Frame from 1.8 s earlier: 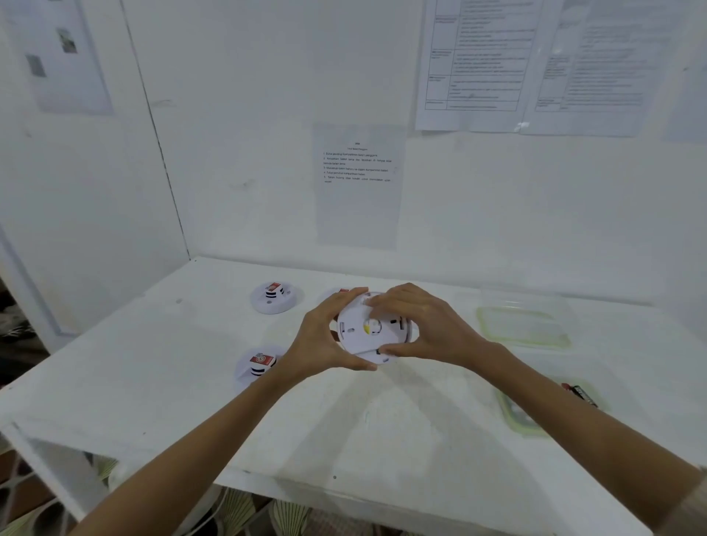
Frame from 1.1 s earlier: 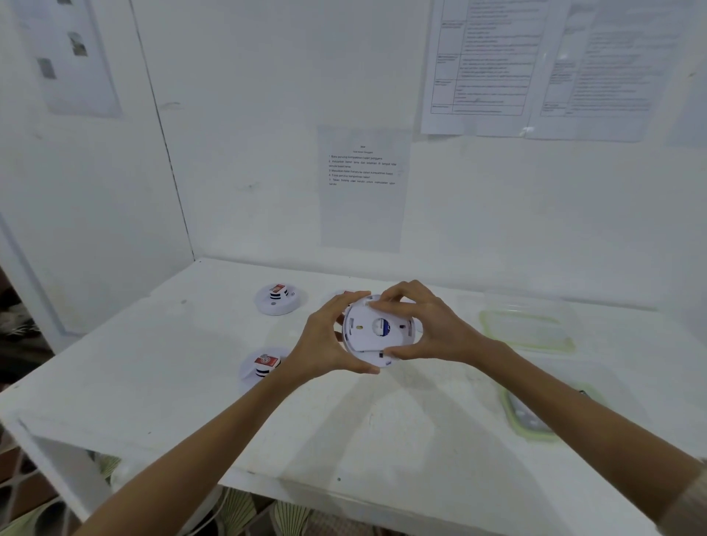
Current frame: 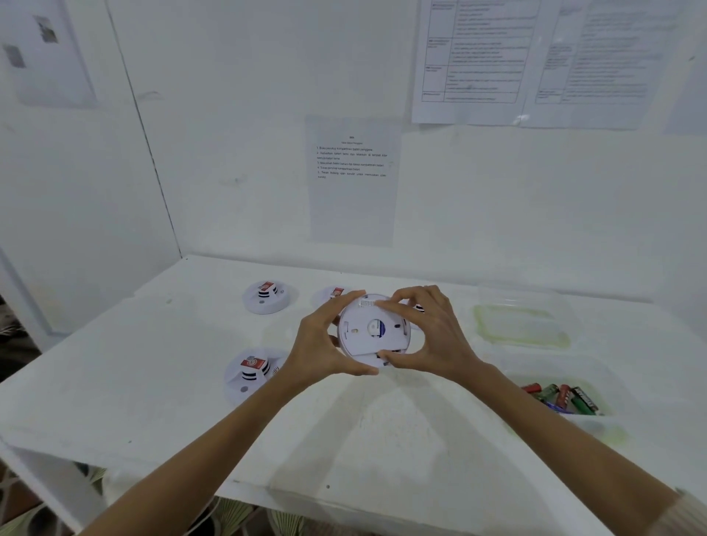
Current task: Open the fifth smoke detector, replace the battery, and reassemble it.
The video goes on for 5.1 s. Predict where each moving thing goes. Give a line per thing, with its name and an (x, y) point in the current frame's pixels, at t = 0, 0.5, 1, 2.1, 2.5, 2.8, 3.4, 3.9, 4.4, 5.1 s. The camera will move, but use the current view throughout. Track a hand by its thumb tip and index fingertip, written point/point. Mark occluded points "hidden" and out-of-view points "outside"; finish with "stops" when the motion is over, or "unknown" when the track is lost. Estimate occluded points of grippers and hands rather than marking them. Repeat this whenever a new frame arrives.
white round smoke detector: (373, 330) (387, 321) (378, 318) (380, 323) (371, 339) (388, 317) (393, 332) (391, 327) (391, 327) (386, 334)
white detector mounting plate: (376, 328) (388, 320) (378, 314) hidden hidden hidden hidden hidden hidden hidden
left hand: (381, 368)/(362, 289) (395, 361)/(375, 285) (381, 352)/(366, 286) (360, 294)/(373, 301) (378, 289)/(375, 288) (386, 329)/(371, 287) (384, 343)/(381, 296) (382, 341)/(378, 294) (380, 341)/(377, 295) (379, 367)/(371, 297)
right hand: (377, 347)/(380, 301) (383, 343)/(394, 291) (389, 344)/(384, 291) (404, 318)/(396, 323) (393, 333)/(384, 342) (394, 332)/(395, 316) (390, 356)/(403, 292) (388, 355)/(402, 291) (386, 352)/(400, 291) (389, 374)/(406, 308)

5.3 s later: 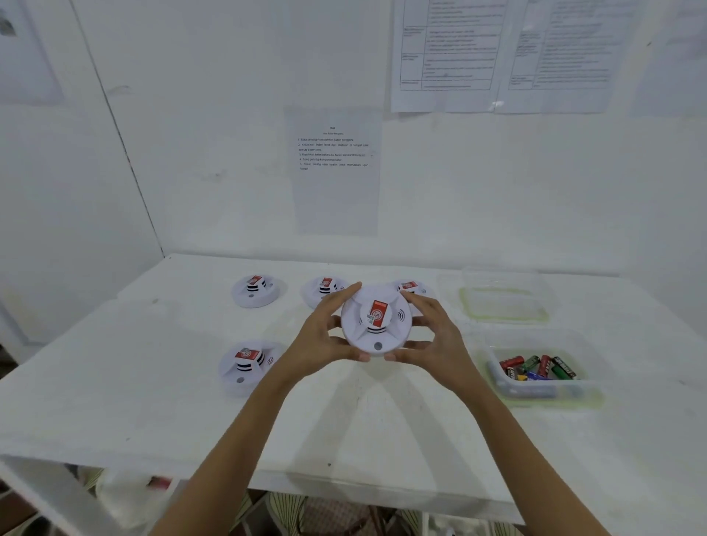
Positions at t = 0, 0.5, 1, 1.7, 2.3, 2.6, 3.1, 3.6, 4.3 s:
white round smoke detector: (376, 318) (381, 326) (377, 324) (378, 329) (384, 332) (386, 333) (381, 334) (372, 366) (366, 368)
left hand: (371, 358)/(360, 287) (376, 364)/(360, 296) (370, 360)/(353, 298) (368, 365)/(351, 303) (374, 370)/(357, 307) (377, 370)/(360, 308) (371, 372)/(356, 312) (368, 398)/(355, 346) (361, 396)/(355, 351)
right hand: (383, 358)/(397, 296) (386, 365)/(401, 304) (380, 362)/(402, 303) (380, 364)/(403, 307) (387, 369)/(409, 310) (390, 369)/(413, 310) (385, 370)/(407, 313) (378, 397)/(393, 350) (372, 397)/(385, 355)

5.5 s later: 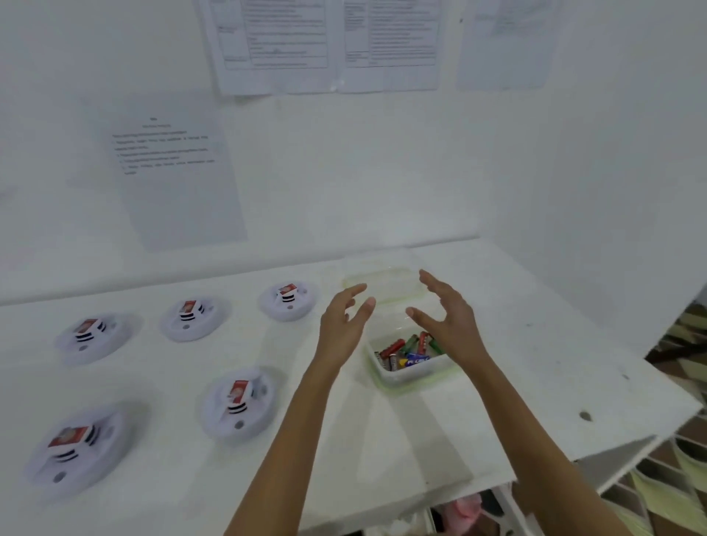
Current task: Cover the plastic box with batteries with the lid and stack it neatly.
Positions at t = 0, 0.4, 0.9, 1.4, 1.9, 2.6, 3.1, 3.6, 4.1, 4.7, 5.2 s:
clear plastic box with batteries: (411, 349) (411, 349) (418, 348) (375, 346) (400, 362) (403, 367) (405, 368) (405, 357) (405, 357) (410, 354) (405, 351)
large green-rimmed lid: (414, 369) (414, 369) (414, 369) (424, 355) (469, 266) (406, 341) (405, 349) (403, 339) stops
left hand: (371, 296)/(367, 282) (383, 316)/(349, 311) (369, 329)/(363, 316) (324, 324)/(317, 310) (353, 339)/(345, 326) (357, 322)/(353, 326) (367, 336)/(339, 326) (382, 330)/(324, 332) (376, 331)/(326, 326) (398, 331)/(346, 316) (389, 328)/(336, 314)
right hand: (407, 307)/(419, 270) (446, 315)/(444, 291) (474, 315)/(453, 303) (465, 340)/(458, 328) (500, 253)/(498, 235) (473, 362)/(464, 369) (431, 338)/(452, 319) (424, 321)/(445, 322) (429, 317)/(454, 305) (424, 324)/(426, 307) (423, 321)/(428, 301)

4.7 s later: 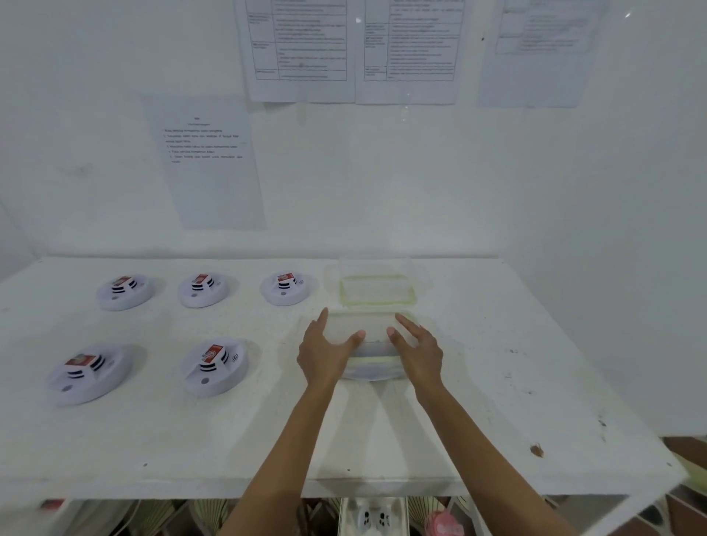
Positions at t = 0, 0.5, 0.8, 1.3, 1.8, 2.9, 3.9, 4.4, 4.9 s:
clear plastic box with batteries: (372, 353) (369, 349) (372, 346) (371, 369) (374, 367) (375, 366) (365, 349) (360, 321) (359, 318)
large green-rimmed lid: (372, 336) (369, 333) (372, 329) (373, 356) (375, 355) (374, 353) (365, 337) (359, 311) (359, 307)
left hand: (363, 327)/(322, 307) (355, 324)/(313, 304) (361, 322)/(358, 293) (363, 335)/(346, 309) (369, 331)/(338, 305) (365, 329)/(338, 303) (346, 325)/(341, 303) (338, 295)/(331, 282) (342, 274)/(331, 262)
right hand: (389, 326)/(399, 312) (389, 323)/(402, 306) (380, 337)/(404, 297) (384, 333)/(410, 309) (379, 332)/(422, 313) (382, 338)/(417, 319) (389, 328)/(390, 311) (377, 297)/(378, 287) (389, 277)/(394, 266)

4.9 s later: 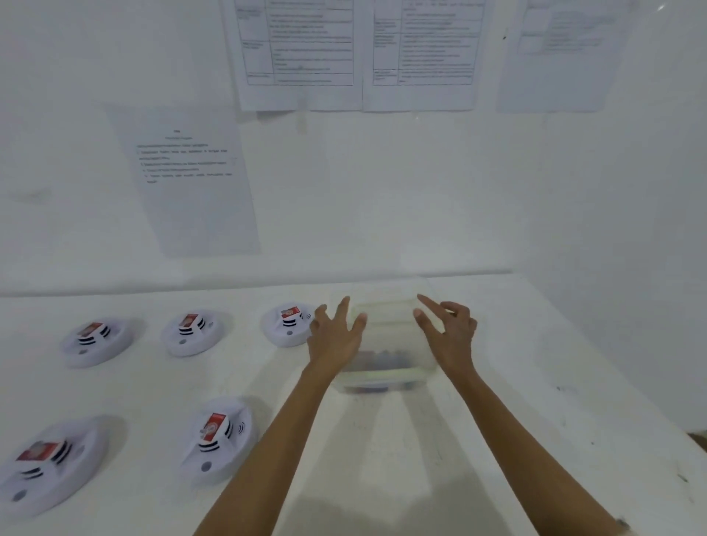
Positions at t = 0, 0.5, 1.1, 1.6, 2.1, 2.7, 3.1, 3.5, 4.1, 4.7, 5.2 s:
small empty clear plastic box: (387, 300) (387, 300) (382, 294) (449, 288) (421, 296) (388, 295) stops
small green-rimmed lid: (387, 313) (387, 313) (387, 313) (381, 311) (391, 307) (360, 234) (424, 252) (392, 279) (385, 293) stops
left hand: (361, 311)/(345, 295) (374, 276)/(356, 268) (345, 259)/(336, 261) (351, 293)/(337, 290) (362, 291)/(359, 282) (359, 211)/(358, 182) (405, 241)/(415, 198) (362, 268)/(354, 258) (360, 271)/(341, 266) (378, 276)/(353, 256) (380, 277)/(339, 263)
right hand: (416, 312)/(419, 296) (396, 288)/(397, 282) (418, 278)/(407, 257) (485, 277)/(478, 260) (464, 292)/(458, 271) (425, 262)/(431, 252) (454, 228)/(424, 248) (420, 254)/(423, 240) (414, 272)/(423, 267) (399, 276)/(426, 268) (398, 275)/(429, 265)

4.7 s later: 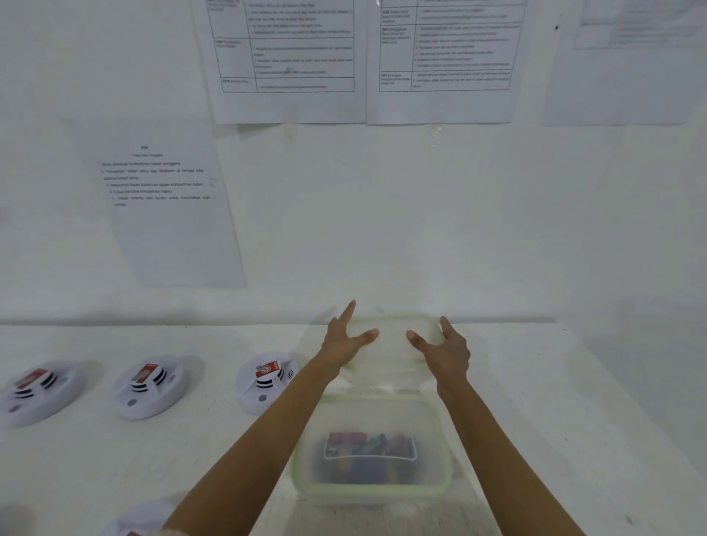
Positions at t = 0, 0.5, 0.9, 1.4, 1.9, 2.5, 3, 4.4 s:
small empty clear plastic box: (388, 359) (390, 356) (388, 354) (389, 351) (372, 350) (366, 351) (363, 351) (369, 360)
small green-rimmed lid: (389, 343) (389, 340) (388, 338) (389, 338) (372, 334) (365, 334) (363, 335) (368, 345)
left hand: (380, 327)/(353, 298) (384, 327)/(335, 305) (376, 331)/(327, 309) (381, 337)/(372, 307) (378, 337)/(339, 289) (375, 343)/(328, 297) (374, 343)/(330, 303) (349, 331)/(351, 316)
right hand: (407, 329)/(443, 317) (406, 327)/(447, 314) (401, 328)/(439, 310) (399, 344)/(432, 308) (380, 330)/(417, 298) (379, 327)/(392, 326) (378, 327)/(403, 302) (384, 331)/(388, 313)

